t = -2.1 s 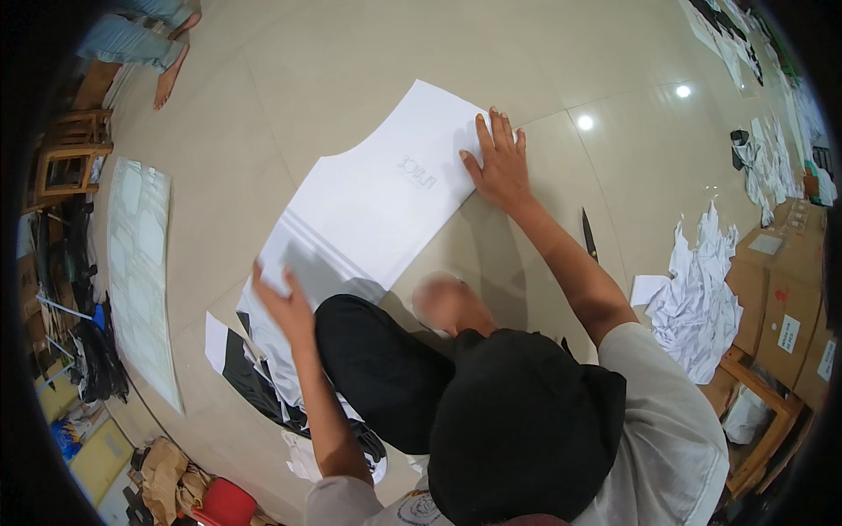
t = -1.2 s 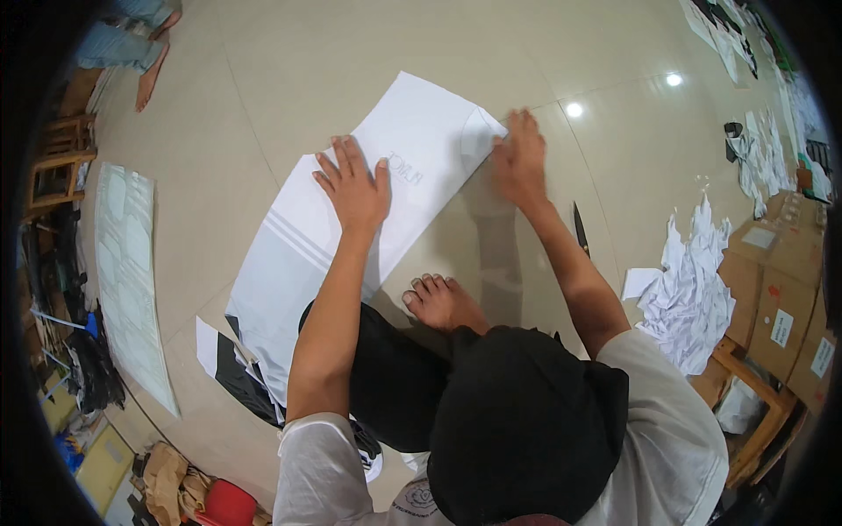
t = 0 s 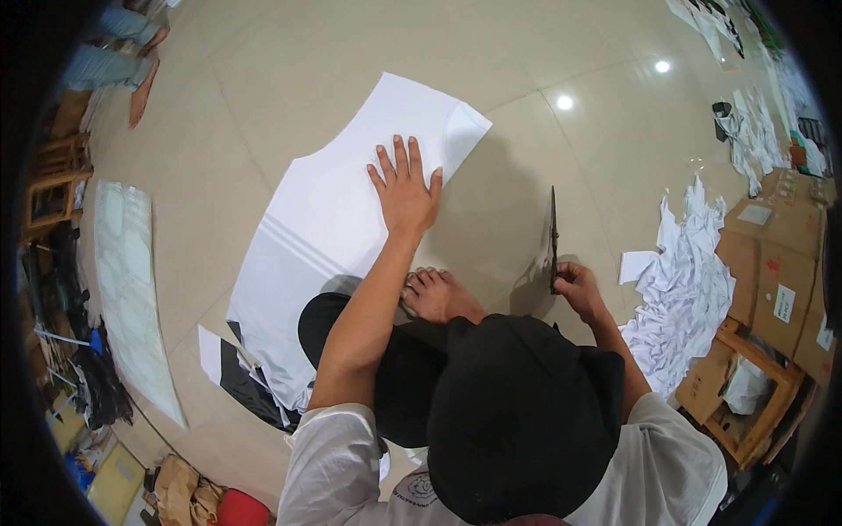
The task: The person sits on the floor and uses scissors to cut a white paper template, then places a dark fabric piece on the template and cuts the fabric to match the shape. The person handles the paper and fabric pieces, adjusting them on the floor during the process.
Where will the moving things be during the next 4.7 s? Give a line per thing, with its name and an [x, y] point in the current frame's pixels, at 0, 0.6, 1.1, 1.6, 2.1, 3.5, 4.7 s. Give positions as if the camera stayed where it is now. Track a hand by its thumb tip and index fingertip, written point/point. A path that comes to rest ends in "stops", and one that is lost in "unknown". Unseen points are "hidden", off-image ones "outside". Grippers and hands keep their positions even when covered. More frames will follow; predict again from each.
black tailor's scissors: [554, 243] [498, 213] [477, 185] [467, 175] [463, 170] [461, 169] [456, 161]
left hand: [438, 170]/[410, 139] [425, 140]/[395, 115] [372, 122]/[337, 105] [371, 120]/[338, 101] unknown
right hand: [553, 282]/[551, 274] [493, 249]/[507, 253] [479, 210]/[495, 226] [474, 203]/[487, 217] [470, 196]/[483, 209] [471, 199]/[481, 208] [461, 188]/[472, 199]

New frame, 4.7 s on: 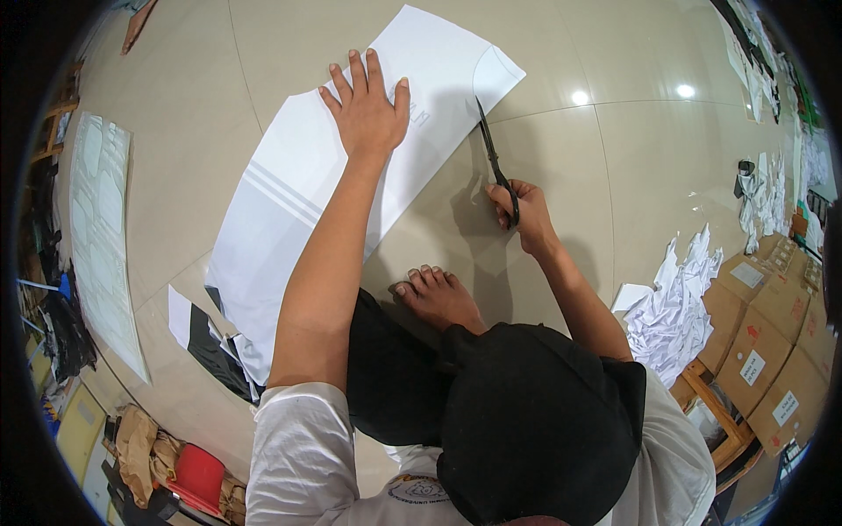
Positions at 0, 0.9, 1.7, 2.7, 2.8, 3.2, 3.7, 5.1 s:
black tailor's scissors: [495, 160] [492, 161] [490, 153] [486, 147] [485, 146] [482, 144] [479, 144] [474, 131]
right hand: [488, 187]/[496, 200] [487, 190]/[496, 204] [485, 180]/[494, 194] [481, 173]/[490, 191] [479, 170]/[489, 188] [475, 172]/[483, 186] [471, 173]/[479, 189] [461, 154]/[466, 172]

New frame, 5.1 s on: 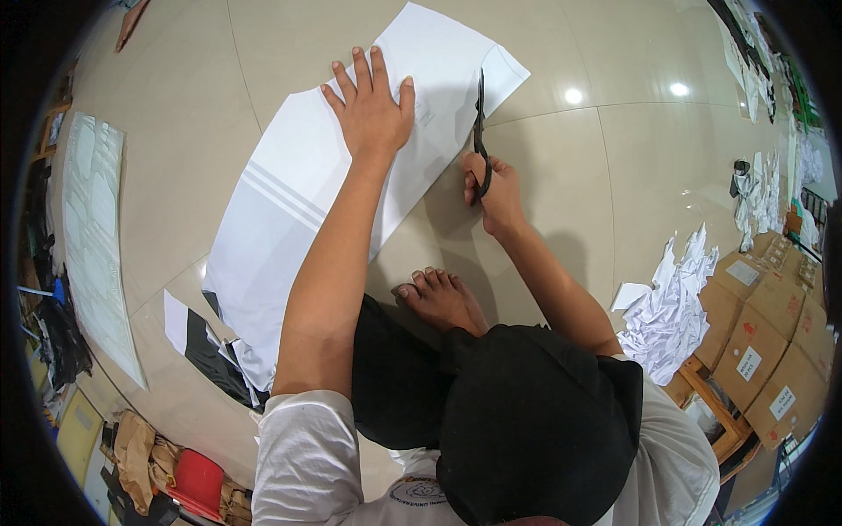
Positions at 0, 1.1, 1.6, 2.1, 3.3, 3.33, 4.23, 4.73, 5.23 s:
black tailor's scissors: [479, 131] [468, 133] [467, 124] [464, 124] [464, 109] [464, 109] [462, 100] [463, 97] [463, 93]
right hand: [466, 155]/[471, 173] [452, 150]/[457, 165] [452, 141]/[453, 155] [445, 141]/[448, 153] [446, 121]/[447, 135] [446, 121]/[447, 135] [444, 109]/[445, 122] [443, 104]/[443, 118] [443, 98]/[444, 112]

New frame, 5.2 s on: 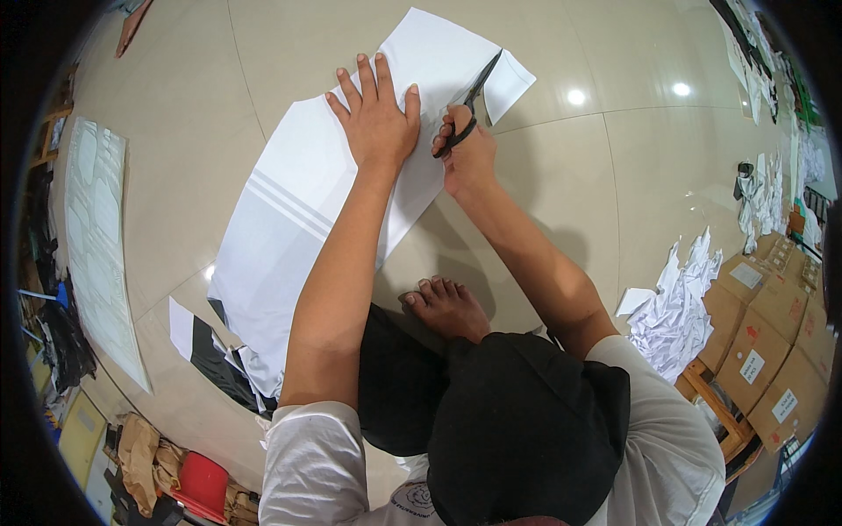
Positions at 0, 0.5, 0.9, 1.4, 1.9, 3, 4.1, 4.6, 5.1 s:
white folded shirt panel with grey stripes: [338, 175] [338, 175] [338, 175] [338, 175] [343, 157] [706, 209] hidden hidden hidden
black tailor's scissors: [470, 101] [470, 99] [472, 97] [573, 178] [557, 252] [572, 297] hidden hidden hidden
large dark-and-white printed fabric sheet: [218, 360] [218, 360] [218, 360] [218, 360] [218, 360] [218, 360] [252, 377] [249, 401] outside
right hand: [449, 106]/[450, 120] [451, 104]/[449, 117] [452, 101]/[451, 114] [557, 179]/[555, 192] [541, 273]/[563, 278] [767, 233]/[777, 241] [528, 185]/[532, 161] [428, 275]/[428, 239] [475, 227]/[462, 202]

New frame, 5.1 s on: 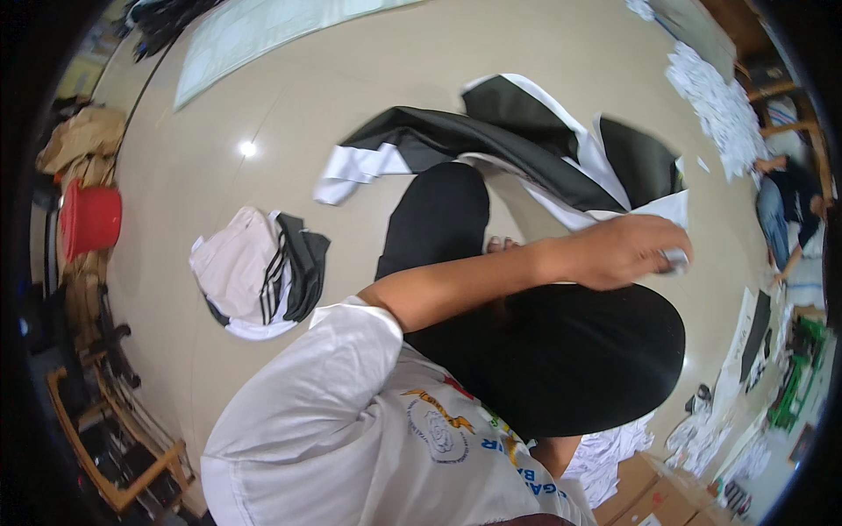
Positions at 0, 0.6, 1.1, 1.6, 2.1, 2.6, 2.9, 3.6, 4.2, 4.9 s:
large dark-and-white printed fabric sheet: [526, 151] [595, 181] [599, 254] [671, 238] [626, 281] [591, 297] [637, 257] [660, 123] [642, 70] [655, 65]
left hand: [659, 267]/[677, 263] [563, 225]/[571, 189] [599, 215]/[618, 197] [582, 159]/[608, 151] [590, 195]/[632, 155] [615, 206]/[635, 165] [571, 171]/[597, 145] outside unknown
right hand: [547, 250]/[552, 231] [607, 226]/[603, 213] [601, 256]/[614, 202] [672, 248]/[699, 248] [691, 254]/[694, 232] [666, 240]/[675, 228] [756, 224]/[772, 230] unknown

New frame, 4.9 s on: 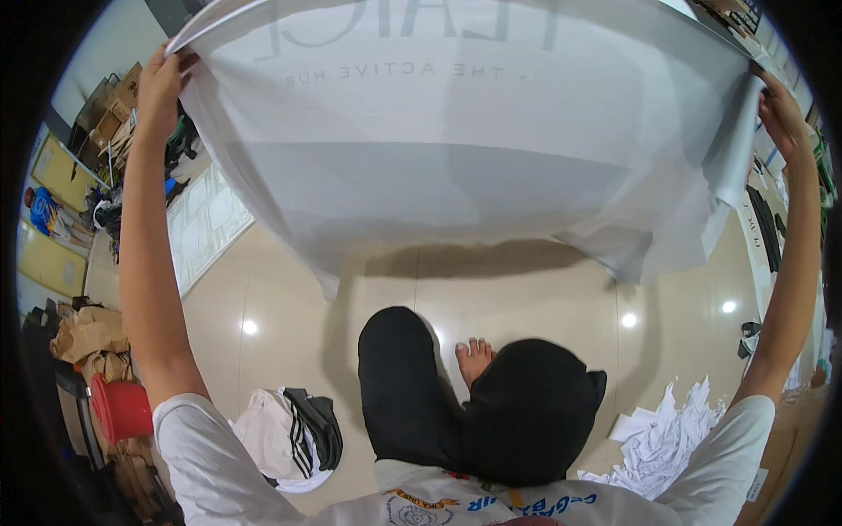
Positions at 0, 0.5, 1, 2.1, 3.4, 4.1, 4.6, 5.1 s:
large dark-and-white printed fabric sheet: [460, 145] [449, 212] [456, 226] [486, 251] [503, 290] [491, 254] [486, 259] [485, 262]
left hand: [173, 56]/[182, 40] [297, 86]/[297, 85] [349, 194]/[332, 182] [291, 312]/[288, 310] [254, 324]/[251, 316] [273, 236]/[275, 242] [302, 224]/[300, 231] [300, 227]/[298, 235]
right hand: [753, 69]/[743, 68] [618, 89]/[614, 89] [595, 190]/[609, 185] [636, 312]/[637, 307] [654, 356]/[655, 348] [644, 267]/[642, 272] [634, 259]/[637, 269] [634, 259]/[637, 268]

